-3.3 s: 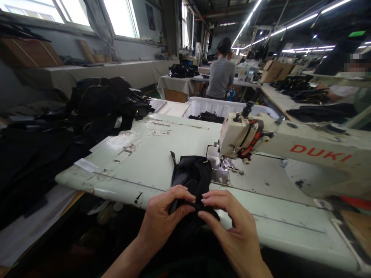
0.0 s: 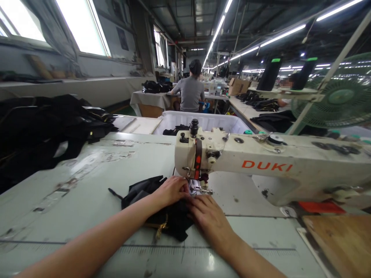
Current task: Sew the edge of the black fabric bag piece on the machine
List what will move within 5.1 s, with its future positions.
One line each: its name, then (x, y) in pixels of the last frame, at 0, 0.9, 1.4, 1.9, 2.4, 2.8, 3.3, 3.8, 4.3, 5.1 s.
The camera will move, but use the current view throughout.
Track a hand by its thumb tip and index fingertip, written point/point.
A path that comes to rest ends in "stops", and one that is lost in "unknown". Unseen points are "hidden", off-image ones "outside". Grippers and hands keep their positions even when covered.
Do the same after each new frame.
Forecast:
black fabric bag piece with gold zipper: (158, 207) (159, 180) (159, 179) (160, 180) (164, 179) (165, 178) (168, 179) (165, 178) (166, 178) (163, 172)
left hand: (193, 191)/(188, 190) (185, 209)/(190, 199) (186, 206)/(190, 197) (183, 204)/(186, 202) (183, 201)/(184, 199) (189, 199)/(187, 190) (182, 194)/(185, 198) (184, 196)/(187, 199) (185, 200)/(189, 204) (184, 193)/(189, 192)
right hand: (188, 214)/(183, 205) (188, 202)/(183, 191) (191, 203)/(186, 191) (198, 198)/(192, 193) (193, 201)/(189, 200) (193, 194)/(188, 194) (189, 199)/(187, 200) (191, 199)/(191, 197) (194, 203)/(190, 203) (192, 197)/(188, 191)

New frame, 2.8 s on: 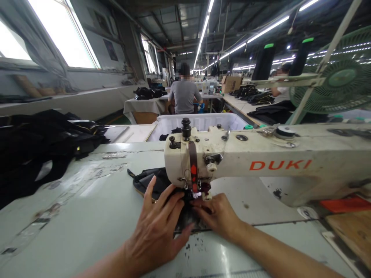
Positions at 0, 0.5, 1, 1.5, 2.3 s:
black fabric bag piece with gold zipper: (161, 192) (164, 193) (161, 191) (162, 191) (158, 184)
left hand: (190, 215)/(187, 203) (182, 210)/(187, 214) (185, 211)/(188, 215) (187, 217)/(191, 220) (184, 207)/(190, 204)
right hand: (195, 206)/(190, 206) (191, 212)/(190, 213) (194, 212)/(194, 210) (198, 217)/(193, 218) (195, 209)/(190, 202)

